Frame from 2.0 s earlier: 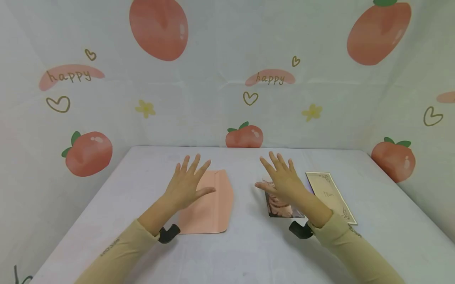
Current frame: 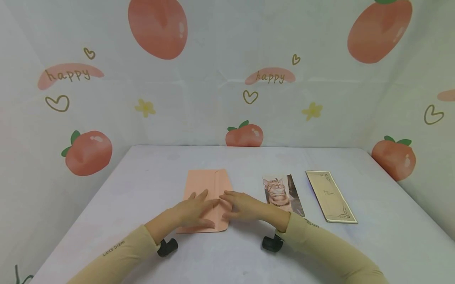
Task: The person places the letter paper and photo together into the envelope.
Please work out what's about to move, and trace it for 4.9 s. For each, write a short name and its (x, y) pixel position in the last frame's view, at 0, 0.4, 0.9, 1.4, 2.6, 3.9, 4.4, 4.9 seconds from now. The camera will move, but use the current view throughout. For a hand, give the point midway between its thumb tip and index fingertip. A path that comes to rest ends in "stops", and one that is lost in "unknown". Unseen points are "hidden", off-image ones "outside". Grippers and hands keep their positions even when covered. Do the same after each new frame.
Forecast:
right hand: (219, 207) (219, 211) (219, 212) (219, 212) (227, 199) (282, 184) (293, 187) (294, 193)

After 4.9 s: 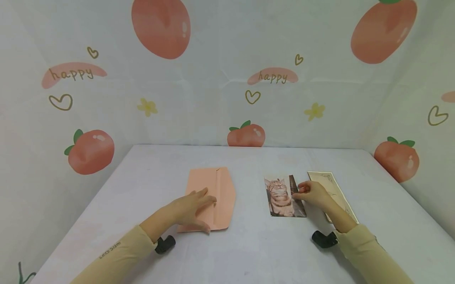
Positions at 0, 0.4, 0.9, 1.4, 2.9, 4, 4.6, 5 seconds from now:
cat photo: (284, 196) (284, 195) (284, 194) (284, 192) (276, 186) (260, 187) (252, 189) (249, 192)
right hand: (296, 193) (297, 194) (298, 193) (297, 187) (288, 180) (272, 179) (264, 181) (259, 182)

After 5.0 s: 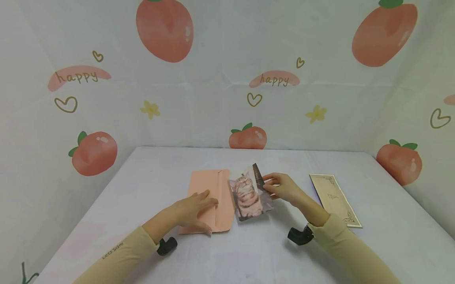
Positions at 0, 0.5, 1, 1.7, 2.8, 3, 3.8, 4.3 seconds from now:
cat photo: (250, 193) (246, 195) (242, 196) (237, 196) (228, 196) (226, 196) (223, 198) (221, 197)
right hand: (261, 184) (255, 186) (252, 187) (246, 186) (238, 188) (236, 189) (230, 191) (227, 192)

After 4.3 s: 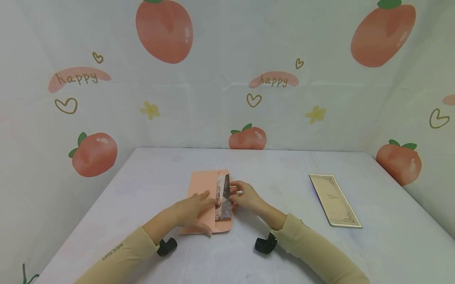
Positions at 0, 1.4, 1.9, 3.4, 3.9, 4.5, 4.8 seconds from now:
right hand: (227, 192) (222, 194) (219, 194) (216, 195) stops

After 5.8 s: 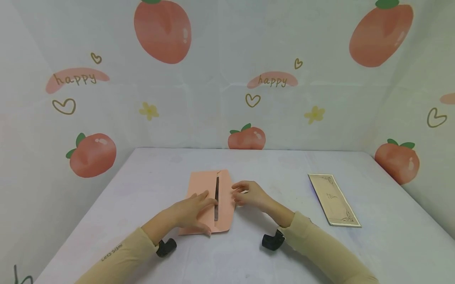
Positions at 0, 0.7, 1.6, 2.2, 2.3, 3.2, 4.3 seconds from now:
right hand: (231, 193) (261, 188) (313, 179) (336, 184) (338, 184) (341, 193) (343, 190)

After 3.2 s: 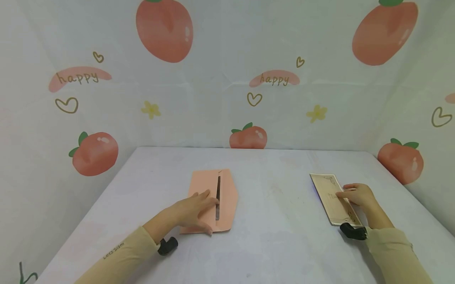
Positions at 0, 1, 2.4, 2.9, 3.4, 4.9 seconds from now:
cream letter paper with ornate border: (335, 199) (335, 196) (318, 187) (313, 185) (304, 184) (283, 185)
right hand: (343, 192) (345, 189) (328, 178) (323, 176) (313, 174) (291, 174)

